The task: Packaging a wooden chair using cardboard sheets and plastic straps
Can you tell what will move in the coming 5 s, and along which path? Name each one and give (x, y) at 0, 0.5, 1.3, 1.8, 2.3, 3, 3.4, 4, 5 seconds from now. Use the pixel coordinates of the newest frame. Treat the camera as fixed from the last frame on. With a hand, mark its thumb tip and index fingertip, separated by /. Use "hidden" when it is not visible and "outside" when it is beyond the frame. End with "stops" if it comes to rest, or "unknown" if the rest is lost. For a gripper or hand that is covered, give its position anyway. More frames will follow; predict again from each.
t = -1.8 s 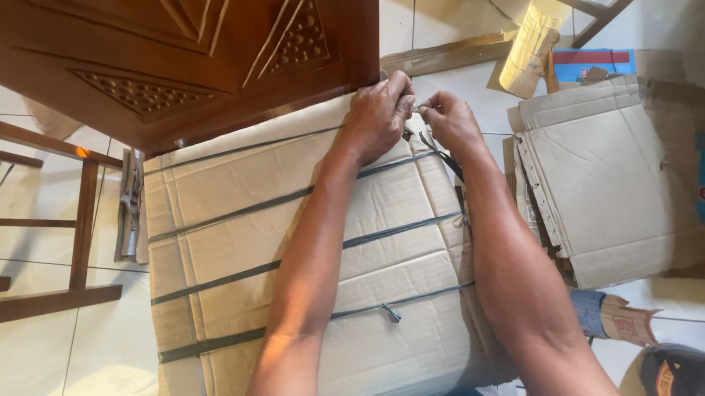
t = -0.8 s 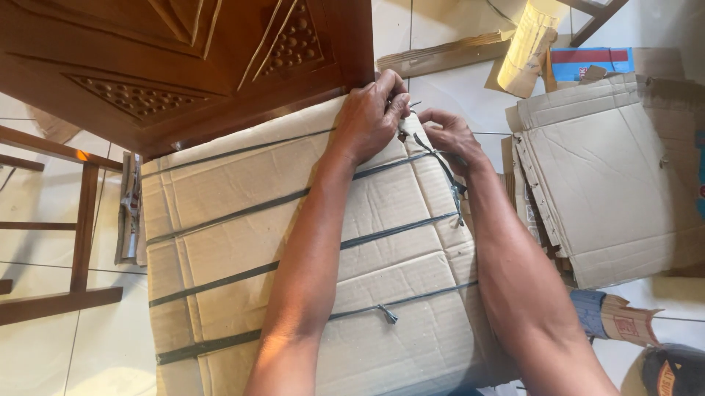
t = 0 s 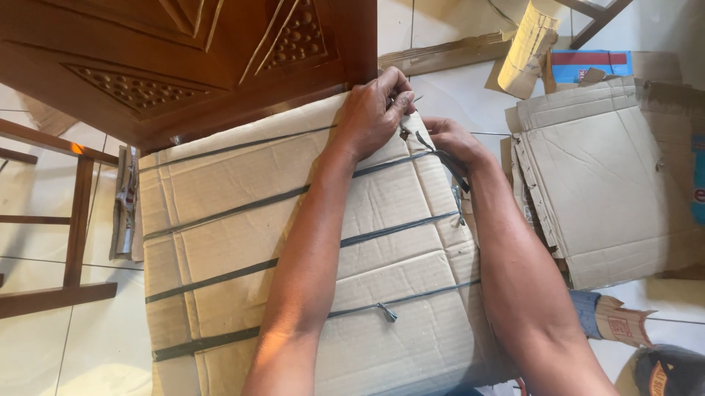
wooden chair wrapped in cardboard: (312, 247) (312, 247) (312, 247) (312, 247) (312, 247) (312, 247) (312, 247) (310, 252) (307, 268)
thin black plastic strap: (273, 139) (272, 139) (268, 140) (267, 139) (266, 141) (256, 141) stops
left hand: (406, 94)/(407, 100) (405, 96)/(406, 99) (401, 93)/(399, 96) (397, 94)/(398, 97) (397, 97)/(395, 98) (362, 130)/(354, 128) (272, 348)/(270, 339) outside/(322, 386) (193, 370)/(152, 348)
right hand: (420, 145)/(402, 129) (414, 120)/(412, 118) (410, 141)/(396, 129) (400, 141)/(394, 131) (401, 146)/(392, 133) (456, 130)/(457, 111) (486, 305)/(496, 275) (516, 369)/(492, 316) (483, 296)/(500, 260)

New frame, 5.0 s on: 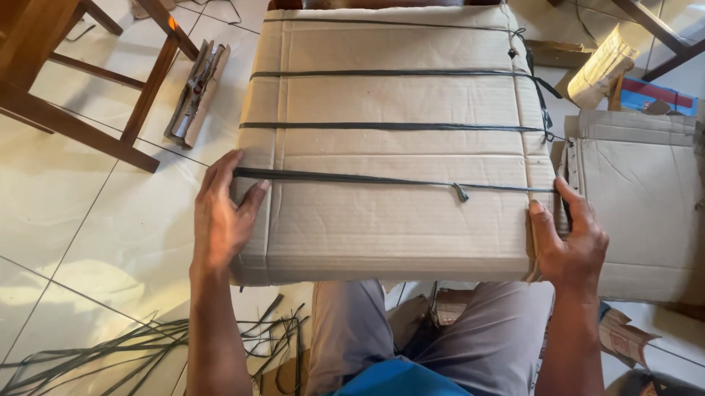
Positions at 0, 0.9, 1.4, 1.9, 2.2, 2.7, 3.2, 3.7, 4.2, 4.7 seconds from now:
left hand: (265, 184)/(240, 150) (279, 184)/(280, 168) (259, 158)/(253, 174) (214, 139)/(239, 179) (219, 145)/(240, 190) (256, 170)/(235, 188) (402, 275)/(408, 232) (389, 240)/(406, 226) (399, 238)/(410, 223) (404, 226)/(408, 206)
right hand: (535, 207)/(559, 182) (542, 199)/(561, 180) (543, 204)/(561, 183) (546, 202)/(565, 182) (545, 202)/(562, 181) (548, 198)/(563, 179) (555, 199)/(565, 178) (525, 229)/(533, 197) (500, 238)/(516, 220) (503, 236)/(534, 216)

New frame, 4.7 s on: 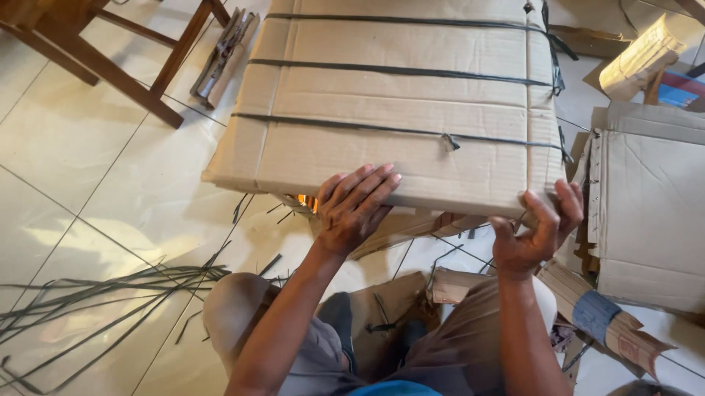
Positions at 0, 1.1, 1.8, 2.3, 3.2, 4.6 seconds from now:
left hand: (393, 195)/(397, 174) (295, 269)/(295, 256) (294, 282)/(290, 276) (286, 305)/(280, 299) (267, 277)/(254, 272) (264, 277)/(262, 277)
right hand: (488, 214)/(523, 199) (360, 265)/(372, 236) (333, 293)/(332, 274) (323, 300)/(319, 284) (324, 300)/(321, 287) (311, 296)/(304, 276)

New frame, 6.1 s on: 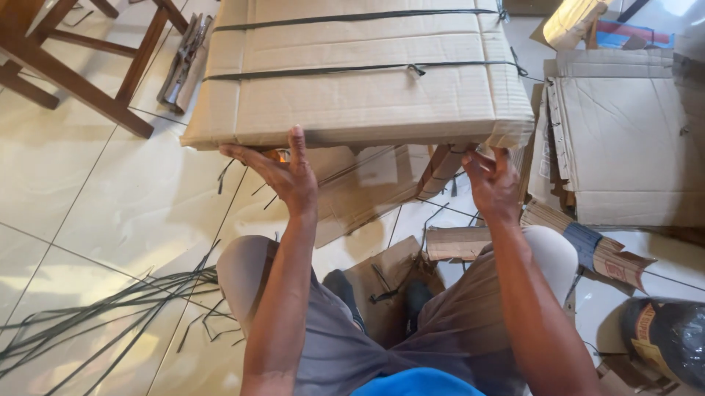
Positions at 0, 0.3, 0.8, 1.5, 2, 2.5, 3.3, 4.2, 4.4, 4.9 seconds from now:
wooden chair wrapped in cardboard: (363, 55) (344, 47) (331, 39) (321, 39) (321, 39) (321, 39) (321, 39) (320, 24) stops
left hand: (298, 128)/(226, 141) (264, 100)/(198, 110) (316, 107)/(274, 85) (417, 140)/(442, 115) (413, 128)/(437, 115) (433, 185)/(440, 181) (426, 172)/(437, 170) (321, 79)/(282, 104) (323, 79)/(284, 101) (293, 84)/(257, 89)
right hand: (465, 160)/(483, 149) (448, 166)/(452, 161) (439, 164)/(437, 158) (437, 176)/(435, 172) (429, 180)/(429, 169) (426, 195)/(425, 165) (557, 188)/(552, 171) (458, 84)/(440, 86) (456, 84)/(431, 91) (421, 88)/(397, 98)

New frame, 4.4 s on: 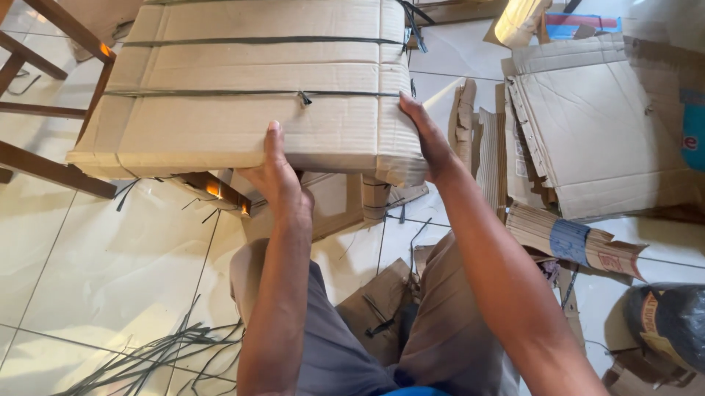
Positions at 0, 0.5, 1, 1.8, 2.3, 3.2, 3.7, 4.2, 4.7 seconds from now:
wooden chair wrapped in cardboard: (259, 66) (263, 64) (265, 86) (256, 89) (269, 87) (243, 83) (243, 96) stops
left hand: (275, 122)/(243, 145) (249, 127)/(216, 134) (191, 133)/(183, 125) (319, 184)/(293, 128) (325, 175)/(314, 127) (191, 193)/(177, 140) (213, 173)/(205, 122) (380, 156)/(383, 151) (440, 174)/(439, 174)
right hand: (413, 103)/(393, 110) (377, 116)/(357, 124) (304, 171)/(311, 148) (399, 77)/(378, 86) (375, 57)/(366, 65) (310, 125)/(316, 122) (375, 128)/(377, 114) (431, 140)/(430, 128) (454, 168)/(453, 157)

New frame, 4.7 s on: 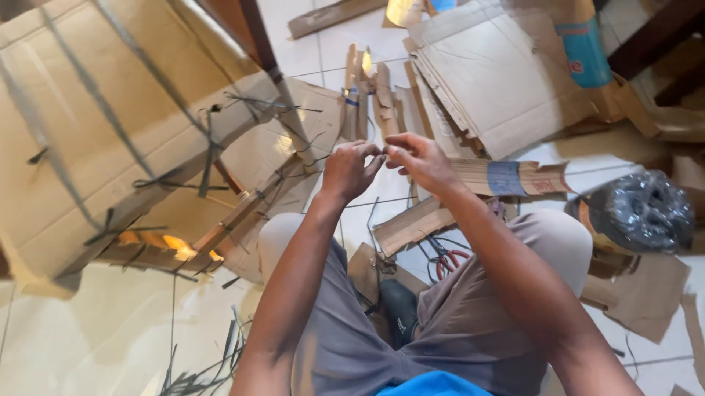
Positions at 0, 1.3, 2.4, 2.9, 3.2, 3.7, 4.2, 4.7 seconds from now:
square cardboard sheet: (492, 75) (492, 75) (492, 75) (492, 75) (497, 58) (484, 59) (475, 82) (456, 103)
left hand: (380, 159)/(379, 160) (396, 194)/(397, 188) (411, 175)/(414, 171) (421, 171)/(424, 165) (424, 166)/(429, 159) (427, 158)/(424, 146) (416, 170)/(410, 147) (412, 176)/(408, 156)
right hand: (391, 150)/(386, 139) (440, 210)/(439, 199) (483, 163)/(485, 156) (466, 171)/(465, 153) (464, 161)/(458, 154) (438, 159)/(435, 137) (428, 170)/(422, 148) (508, 153)/(535, 151)

